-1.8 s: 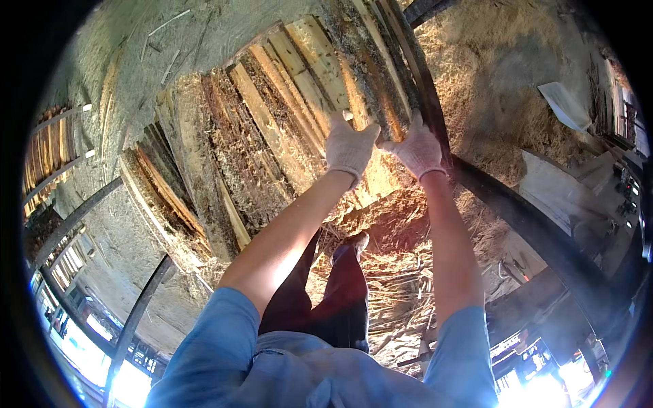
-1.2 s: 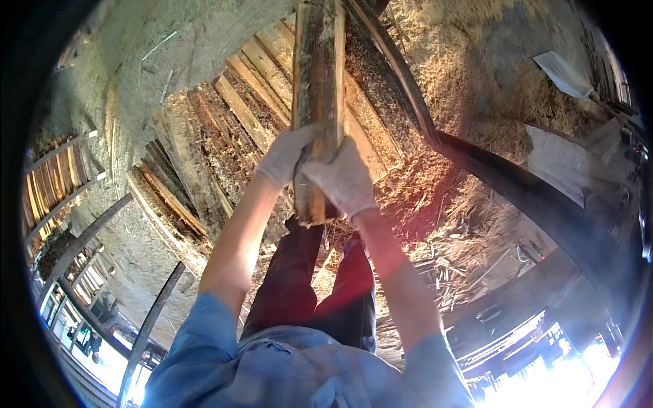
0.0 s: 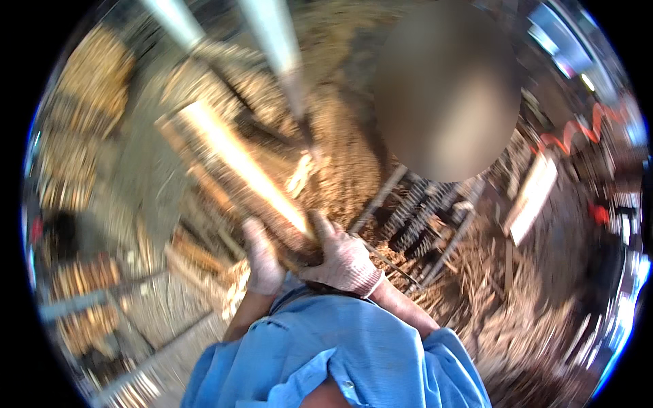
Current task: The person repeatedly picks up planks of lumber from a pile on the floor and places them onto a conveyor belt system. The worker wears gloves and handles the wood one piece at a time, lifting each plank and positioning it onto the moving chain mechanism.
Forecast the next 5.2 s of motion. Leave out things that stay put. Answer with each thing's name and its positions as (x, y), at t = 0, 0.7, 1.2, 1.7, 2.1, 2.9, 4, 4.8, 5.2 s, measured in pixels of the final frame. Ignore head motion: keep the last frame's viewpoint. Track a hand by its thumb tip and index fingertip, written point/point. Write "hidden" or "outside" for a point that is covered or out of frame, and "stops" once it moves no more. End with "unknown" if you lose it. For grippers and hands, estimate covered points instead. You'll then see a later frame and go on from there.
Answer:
bark-backed wood slab: (248, 178) (542, 166) (526, 193) stops
yellow plank with dark bark: (219, 194) (239, 151) (329, 97) (454, 172) (469, 120) hidden hidden hidden hidden
pale knotty plank: hidden hidden hidden hidden hidden (243, 136) (262, 141) (265, 142) (241, 138)
left hand: (247, 221)/(272, 205) (268, 210)/(276, 193) (337, 234)/(328, 190) (387, 240)/(404, 203) (270, 258)/(262, 238) (252, 252)/(252, 246) (251, 278)/(252, 274) (261, 270)/(263, 265) (266, 168)/(269, 172)
right hand: (301, 274)/(320, 208) (496, 230)/(520, 225) (436, 227)/(465, 193) (460, 174)/(455, 174) (472, 120)/(469, 124) (303, 191)/(317, 181) (304, 166)/(315, 155) (307, 167)/(315, 157) (271, 159)/(279, 149)

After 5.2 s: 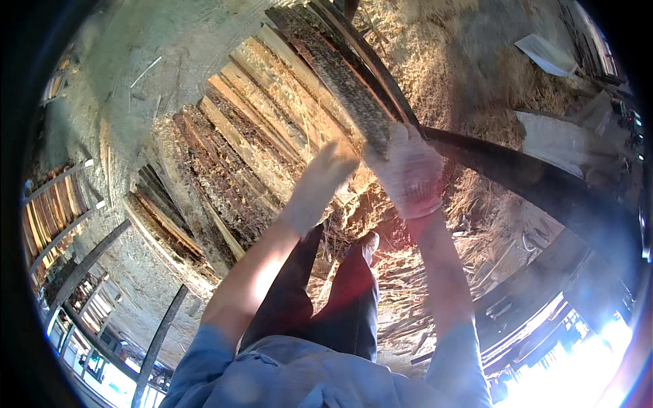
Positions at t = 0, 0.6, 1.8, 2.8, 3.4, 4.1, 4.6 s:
pale knotty plank: (337, 82) (292, 146) outside (577, 270) (589, 331) stops
wide bark-edged plank: (314, 87) (273, 152) (257, 265) (232, 266) (316, 318) (525, 329) (555, 285)
left hand: (352, 159)/(342, 149) (262, 212)/(296, 193) (259, 314)/(272, 301) (247, 327)/(262, 318) outside (467, 402)/(473, 391) (432, 400)/(446, 373)
right hand: (368, 145)/(395, 136) (272, 288)/(282, 272) (422, 391)/(446, 354) (563, 258)/(560, 257) outside/(434, 388) (530, 364)/(530, 341) (560, 310)/(555, 297)

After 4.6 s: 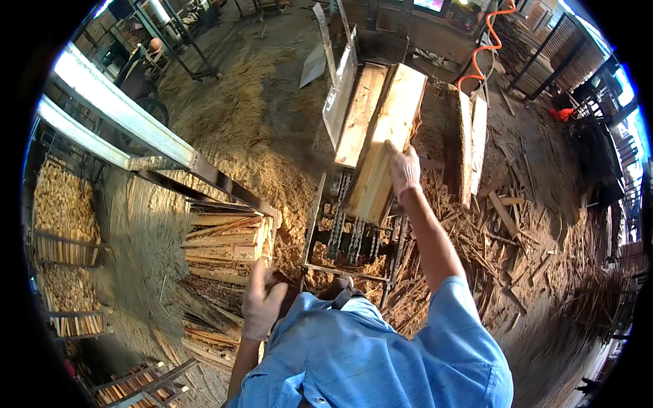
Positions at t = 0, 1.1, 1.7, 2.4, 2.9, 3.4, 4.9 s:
wide bark-edged plank: (388, 143) hidden hidden hidden hidden hidden (362, 99)
narrow bark-edged plank: hidden (227, 243) (227, 243) (227, 236) (224, 247) (224, 269) (379, 120)
left hand: (284, 288)/(262, 263) (267, 325)/(266, 324) (242, 266)/(247, 274) (243, 249)/(243, 257) (228, 249)/(234, 254) (231, 282)/(230, 280) (247, 331)/(237, 325)
right hand: (388, 142)/(396, 144) (262, 273)/(253, 241) (253, 263)/(247, 237) (260, 260)/(249, 234) (238, 271)/(238, 258) (254, 307)/(252, 294) (374, 107)/(377, 127)

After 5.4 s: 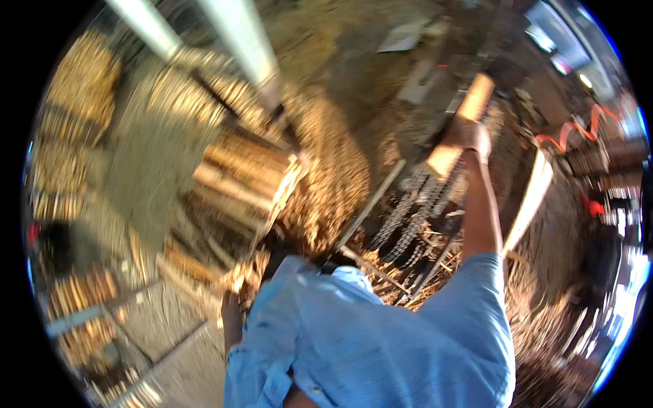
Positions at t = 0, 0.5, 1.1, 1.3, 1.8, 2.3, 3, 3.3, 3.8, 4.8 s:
narrow bark-edged plank: (461, 124) (449, 135) (449, 135) (449, 135) (449, 135) (449, 135) (449, 135) (449, 135) (449, 135) hidden
rough yellow plank: hidden hidden (258, 168) (258, 173) (250, 198) (242, 197) (202, 164) (198, 174) (471, 179) (471, 128)
plank with ragged bark edge: hidden hidden hidden hidden (245, 207) (242, 210) (206, 202) (178, 183) (167, 219) (148, 222)
left hand: (235, 292)/(235, 287) (249, 274)/(245, 269) (246, 296)/(244, 293) (248, 277)/(246, 273) (242, 210)/(256, 210) (234, 222)/(255, 219) (224, 246)/(211, 212) (219, 258)/(211, 238) (186, 248)/(188, 239) (194, 259)/(168, 240)
right hand: (465, 123)/(469, 131) (343, 195)/(348, 164) (288, 177)/(300, 188) (282, 177)/(286, 187) (279, 233)/(269, 244) (275, 266)/(277, 274) (213, 213)/(216, 207) (202, 234)/(215, 182) (459, 179)/(464, 175) (437, 123)/(470, 120)

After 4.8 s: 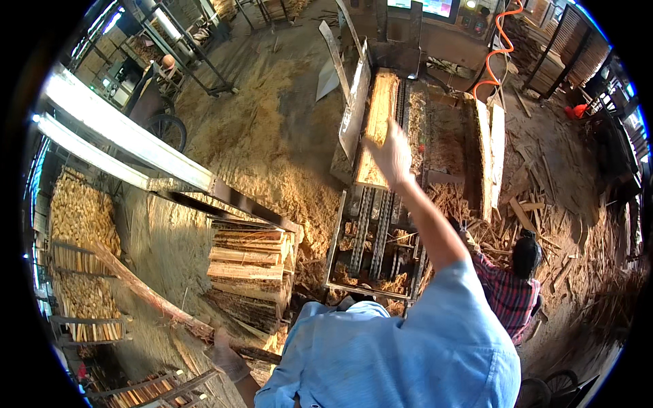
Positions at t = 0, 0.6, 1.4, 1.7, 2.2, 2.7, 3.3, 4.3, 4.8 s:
plank with ragged bark edge: (173, 311) (351, 203) (386, 125) (374, 140) stops
plank with reddish bark: hidden hidden hidden hidden (248, 286) (248, 286) (252, 301) (215, 268) (268, 202)
thick golden plank: hidden hidden hidden hidden hidden hidden (251, 309) (217, 280) (219, 289)
left hand: (214, 328)/(193, 321) (310, 287)/(278, 247) (277, 363)/(269, 363) (275, 357)/(267, 355) (288, 339)/(281, 336) (309, 362)/(297, 355) (250, 313)/(263, 309) (251, 307)/(233, 288) (231, 306)/(235, 298)
right hand: (360, 142)/(389, 120) (353, 206)/(356, 192) (391, 124)/(390, 117) (386, 134)/(405, 117) (287, 279)/(288, 255) (294, 297)/(304, 284) (277, 319)/(287, 314) (225, 296)/(227, 280) (268, 259)/(285, 218)

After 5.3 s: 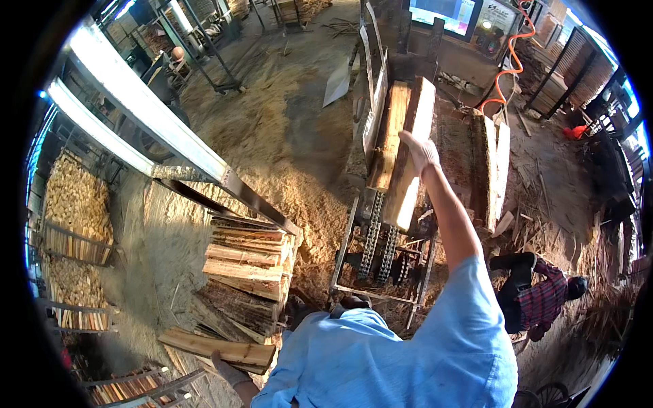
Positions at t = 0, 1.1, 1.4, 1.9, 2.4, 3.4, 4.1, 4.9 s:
plank with reddish bark: (410, 153) (431, 145) (431, 145) (431, 145) hidden hidden hidden hidden
thick golden plank: (217, 349) (310, 158) (376, 184) (403, 170) (389, 137) hidden hidden hidden
pale plank with brown bark edge: (230, 282) (230, 282) (230, 282) (230, 282) (230, 282) (230, 282) (227, 278) (204, 291)
left hand: (214, 348)/(218, 344) (311, 279)/(264, 235) (349, 267)/(324, 214) (336, 277)/(315, 237) (273, 365)/(266, 362) (302, 360)/(290, 353) (281, 341)/(277, 343) (238, 322)/(253, 306)
right hand: (406, 131)/(413, 141) (301, 252)/(296, 225) (368, 210)/(364, 201) (397, 169)/(410, 164) (386, 128)/(408, 128) (294, 294)/(304, 284) (270, 297)/(277, 296) (234, 291)/(246, 284)

